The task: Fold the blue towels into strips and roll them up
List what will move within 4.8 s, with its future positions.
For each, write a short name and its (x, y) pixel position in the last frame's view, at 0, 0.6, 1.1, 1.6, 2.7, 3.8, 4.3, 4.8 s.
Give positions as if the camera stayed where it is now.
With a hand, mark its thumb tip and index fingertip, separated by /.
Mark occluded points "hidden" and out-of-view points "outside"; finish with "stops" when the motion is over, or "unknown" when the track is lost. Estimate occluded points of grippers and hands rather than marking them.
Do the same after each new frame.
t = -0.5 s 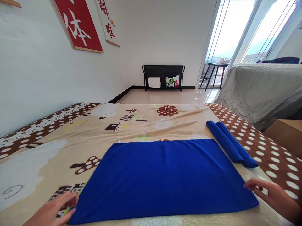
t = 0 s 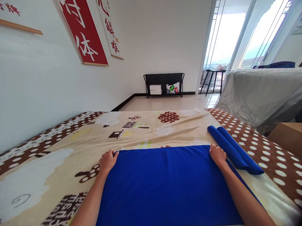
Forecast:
blue towel: (165, 183) (167, 183) (167, 177) stops
left hand: (118, 153)/(114, 152) (119, 149)/(116, 147) (119, 147)/(116, 145) (145, 147)/(144, 141) (103, 180)/(101, 170) (153, 176)/(159, 161) (171, 176)/(172, 163) (170, 176)/(172, 162)
right hand: (208, 149)/(212, 147) (211, 146)/(214, 144) (207, 144)/(211, 142) (187, 145)/(189, 140) (226, 182)/(222, 168) (189, 173)/(184, 163) (174, 180)/(168, 165) (203, 179)/(198, 165)

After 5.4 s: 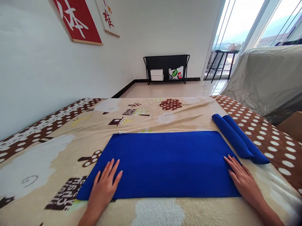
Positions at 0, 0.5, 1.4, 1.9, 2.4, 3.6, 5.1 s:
blue towel: (168, 163) (168, 163) (168, 163) (168, 163) (168, 163) (165, 163) (167, 132)
left hand: (120, 174)/(119, 161) (156, 153)/(160, 140) (123, 140)/(119, 135) (111, 179)/(111, 164) (98, 190)/(95, 172) (166, 130)/(164, 126) (116, 142)/(111, 138)
right hand: (230, 172)/(225, 158) (183, 154)/(177, 145) (208, 137)/(209, 132) (230, 179)/(227, 163) (240, 191)/(237, 176) (174, 204)/(164, 199) (231, 136)/(231, 126)

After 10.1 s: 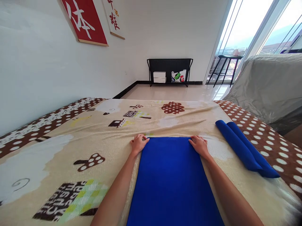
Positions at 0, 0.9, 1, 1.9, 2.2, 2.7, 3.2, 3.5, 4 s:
left hand: (147, 138)/(145, 135) (151, 137)/(149, 135) (150, 137)/(149, 134) (150, 136)/(149, 134) (150, 136)/(148, 135) (149, 136)/(147, 134) (150, 135)/(148, 132) (166, 144)/(169, 136) (157, 142)/(154, 135)
right hand: (189, 140)/(191, 137) (190, 138)/(192, 136) (190, 138)/(192, 135) (189, 139)/(190, 136) (190, 138)/(192, 135) (191, 137)/(193, 135) (191, 136)/(194, 133) (173, 146)/(172, 138) (183, 142)/(184, 136)

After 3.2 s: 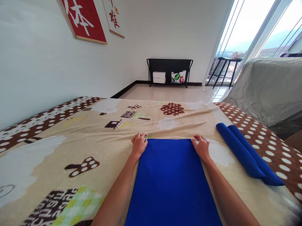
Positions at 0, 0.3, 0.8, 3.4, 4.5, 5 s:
left hand: (149, 138)/(147, 135) (165, 148)/(168, 139) (156, 145)/(152, 138) unknown
right hand: (191, 139)/(194, 137) (173, 150)/(171, 141) (183, 146)/(184, 139) outside outside outside

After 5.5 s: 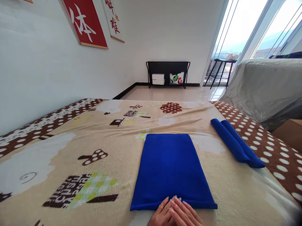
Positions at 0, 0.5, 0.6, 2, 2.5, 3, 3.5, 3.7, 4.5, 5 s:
left hand: (176, 217)/(183, 206) (171, 219)/(178, 207) (166, 220)/(173, 205) (129, 207)/(134, 206) (132, 198)/(135, 193) (167, 201)/(175, 197) (167, 204)/(172, 190) (147, 197)/(150, 181) (131, 204)/(138, 194) (127, 204)/(134, 202)

